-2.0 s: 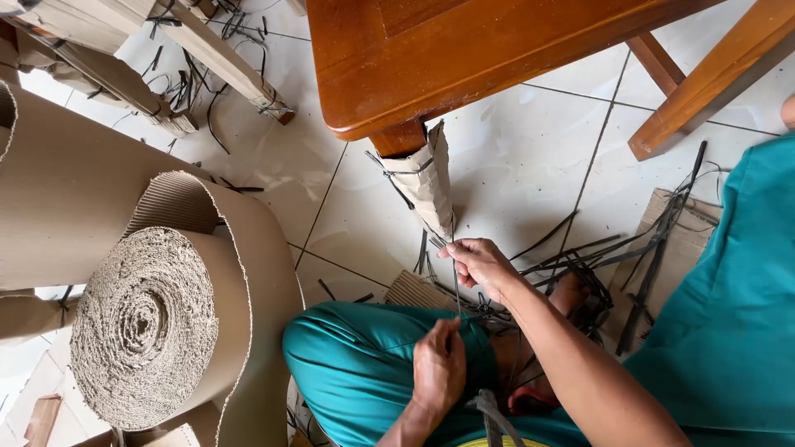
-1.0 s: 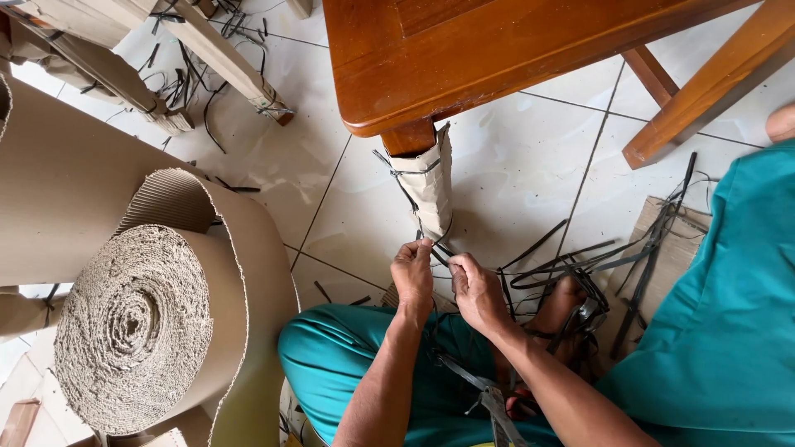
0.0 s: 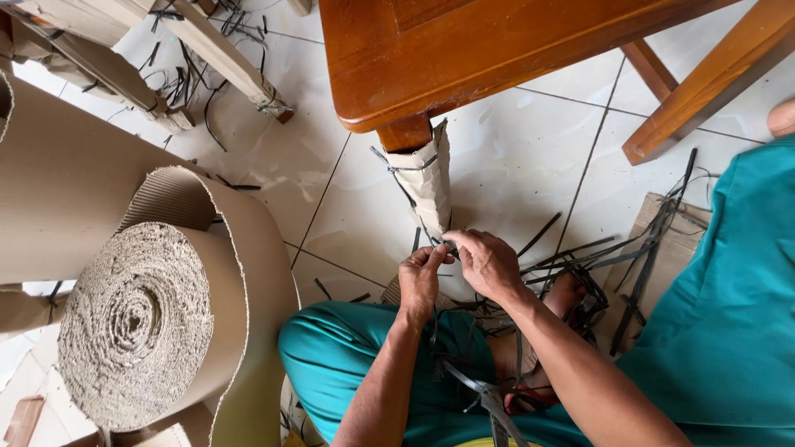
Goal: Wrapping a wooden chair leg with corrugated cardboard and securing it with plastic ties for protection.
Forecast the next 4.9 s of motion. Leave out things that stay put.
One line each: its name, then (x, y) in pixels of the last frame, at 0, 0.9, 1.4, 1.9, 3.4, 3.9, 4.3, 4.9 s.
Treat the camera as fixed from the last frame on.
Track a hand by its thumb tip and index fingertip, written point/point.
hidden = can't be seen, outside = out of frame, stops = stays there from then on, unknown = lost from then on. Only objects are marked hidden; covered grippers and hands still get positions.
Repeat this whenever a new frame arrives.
cardboard sleeve: (425, 181) (425, 181) (425, 181) (425, 181) (425, 181) (425, 181) (409, 175) (429, 186)
black plastic tie: (446, 251) (444, 244) (434, 225) (448, 218) (436, 205) (447, 211) (449, 209) (455, 205)
left hand: (443, 246)/(450, 257) (429, 243)/(427, 262) (393, 204)/(391, 224) (403, 205)/(401, 225) (420, 225)/(410, 235) (417, 203)/(377, 166) (454, 181)/(406, 151) (389, 151)/(392, 132)
right hand: (464, 246)/(445, 235) (468, 221)/(463, 236) (479, 216)/(470, 228) (461, 193)/(462, 204) (459, 203)/(464, 217) (454, 201)/(457, 210) (422, 194)/(426, 167) (443, 150)/(442, 150)

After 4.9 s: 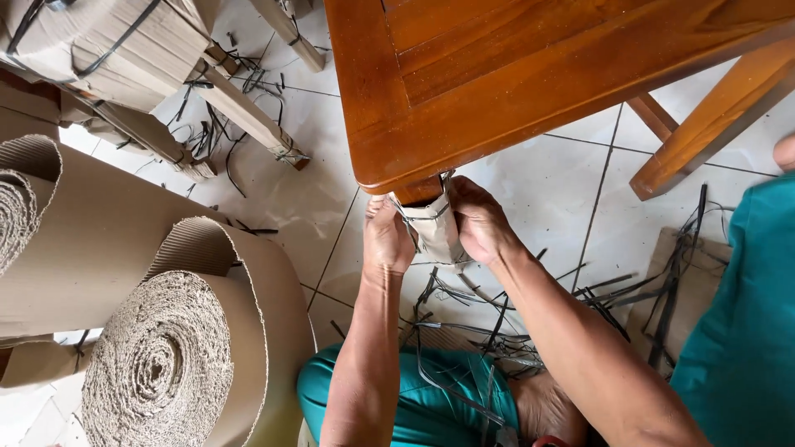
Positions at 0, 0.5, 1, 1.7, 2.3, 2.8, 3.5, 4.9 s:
black plastic tie: (462, 271) (462, 271) (462, 271) (462, 271) (462, 271) (441, 265) stops
left hand: (394, 193)/(396, 176) (384, 188)/(381, 178) (391, 183)/(391, 180) (386, 187)/(391, 213) (383, 175)/(384, 195) (417, 252)/(424, 264) (415, 262)/(417, 266) (440, 280)/(426, 269)
right hand: (445, 192)/(445, 192) (446, 192)/(456, 193) (432, 177)/(450, 182) (442, 177)/(436, 159) (430, 158)/(433, 130) (469, 280)/(460, 273) (463, 262)/(466, 262) (442, 271)/(440, 271)

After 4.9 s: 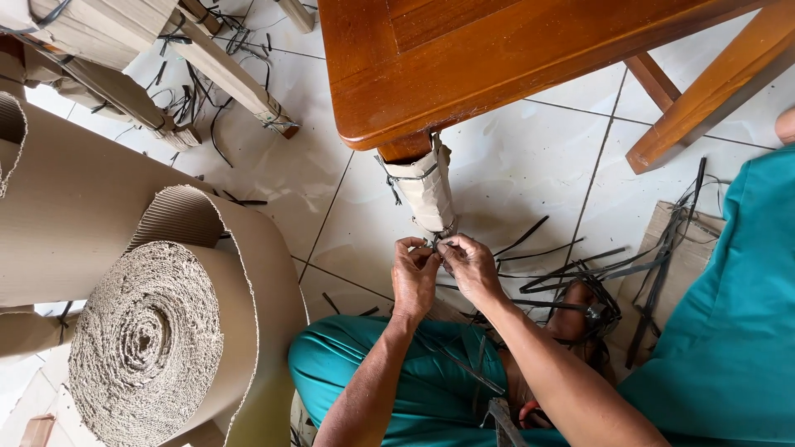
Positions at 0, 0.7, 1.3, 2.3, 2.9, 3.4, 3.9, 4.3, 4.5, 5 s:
red-handled scissors: (530, 413) (530, 413) (530, 413) (650, 312) (624, 269) (498, 382) (449, 343) (493, 339) (514, 342) (533, 327)
left hand: (439, 256)/(424, 245) (398, 249)/(399, 259) (436, 236)/(440, 260) (472, 262)/(480, 251) (605, 334)/(578, 263) (506, 328)/(502, 340) (443, 277)/(464, 313) (453, 278)/(486, 309) (501, 297)/(517, 314) (420, 241)/(427, 244)
right hand: (440, 246)/(438, 247) (486, 208)/(486, 216) (602, 355)/(613, 373) (685, 306)/(666, 287) (627, 272)/(626, 260) (536, 373)/(514, 334) (563, 388)/(590, 395) (520, 379)/(541, 324) (527, 364)/(547, 300) (520, 327)/(505, 312)

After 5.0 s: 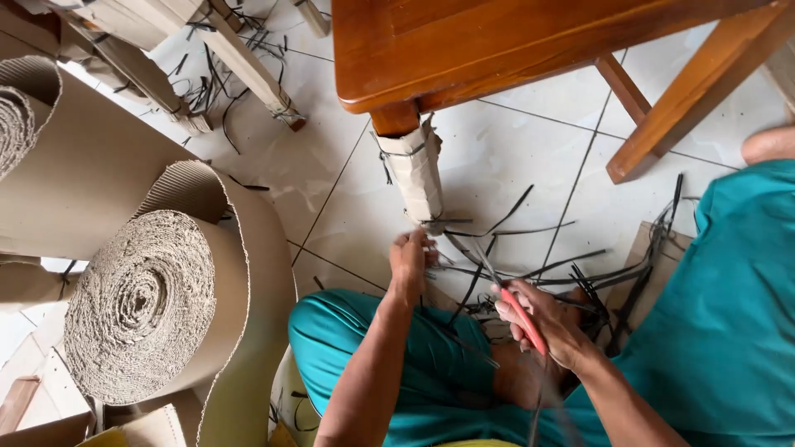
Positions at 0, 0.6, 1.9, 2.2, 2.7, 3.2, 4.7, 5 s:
wooden chair: (491, 35) (491, 35) (539, 3) outside outside outside stops
cardboard sleeve: (415, 171) (415, 171) (425, 183) (379, 155) (299, 126) (295, 117) stops
black plastic tie: (429, 228) (429, 233) (332, 166) stops
red-handled scissors: (512, 304) (505, 288) (512, 364) stops
left hand: (418, 230)/(424, 235) (414, 239)/(429, 248) (443, 166)/(404, 159) (385, 120)/(330, 118) (289, 96)/(255, 101) (329, 174)/(298, 165) (432, 244)/(435, 234) (482, 266)/(479, 239)
right hand: (500, 305)/(489, 295) (494, 289)/(491, 282) outside/(784, 43) outside/(724, 19) (590, 103)/(564, 103) (618, 279)/(610, 258) outside outside

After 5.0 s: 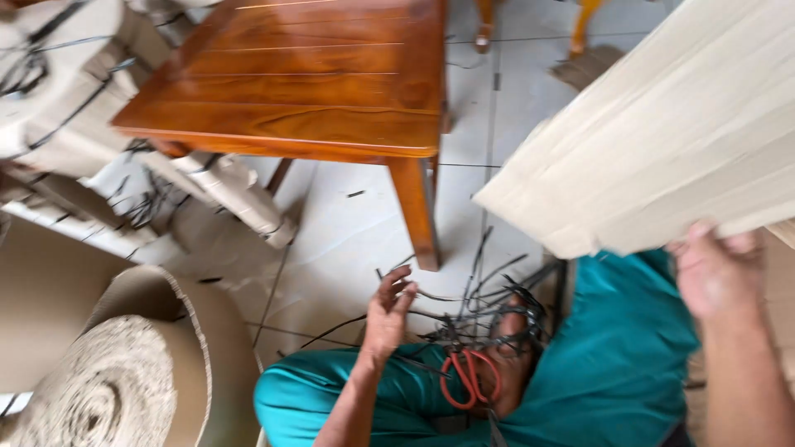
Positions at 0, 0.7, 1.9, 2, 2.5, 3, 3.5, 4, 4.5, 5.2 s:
creased cardboard sheet: (658, 149) (525, 214) (450, 251) (442, 255) (434, 224) (433, 230) (514, 264) (554, 329) (447, 328) (445, 213)
left hand: (416, 290)/(410, 270) (438, 292)/(431, 272) (402, 274)/(406, 273) (397, 270)/(400, 269) (389, 231)/(389, 232) (374, 222)/(377, 233) (426, 308)/(409, 324) (474, 421)/(450, 411) (358, 269)/(349, 288) (408, 275)/(404, 279)
right hand: (696, 232)/(716, 207) (559, 288)/(548, 282) (499, 287)/(509, 300) (491, 284)/(504, 294) (479, 235)/(480, 242) (475, 249)/(488, 250) (493, 323)/(548, 224) (593, 268)/(581, 219) (494, 392)/(456, 282) (462, 187)/(456, 181)

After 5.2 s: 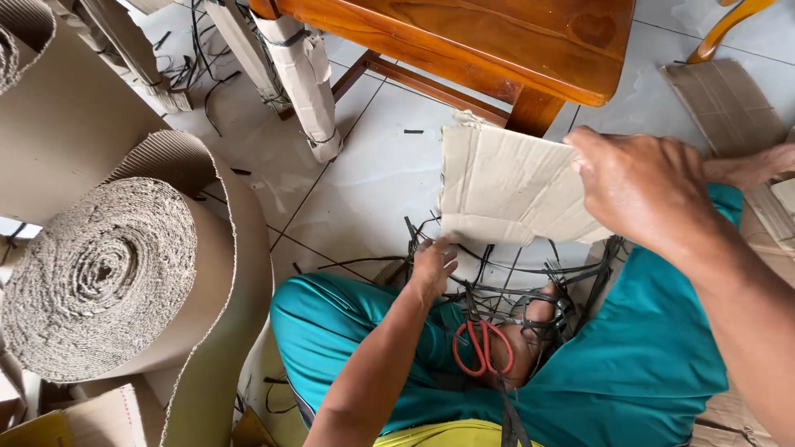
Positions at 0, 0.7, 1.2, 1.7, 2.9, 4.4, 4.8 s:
creased cardboard sheet: (522, 186) (508, 181) (507, 182) (517, 187) (543, 194) (542, 181) (544, 168)
left hand: (445, 238)/(433, 240) (444, 240)/(433, 242) (523, 220)/(457, 177) (551, 169)/(471, 118) (481, 234)/(472, 234) (526, 181)/(465, 146) (504, 152)/(465, 127)
right hand: (592, 162)/(586, 153) (574, 149)/(566, 129) (565, 152)/(567, 142) (564, 148)/(565, 134) (542, 273)/(567, 253) (566, 179)/(575, 166) (610, 160)/(611, 150)

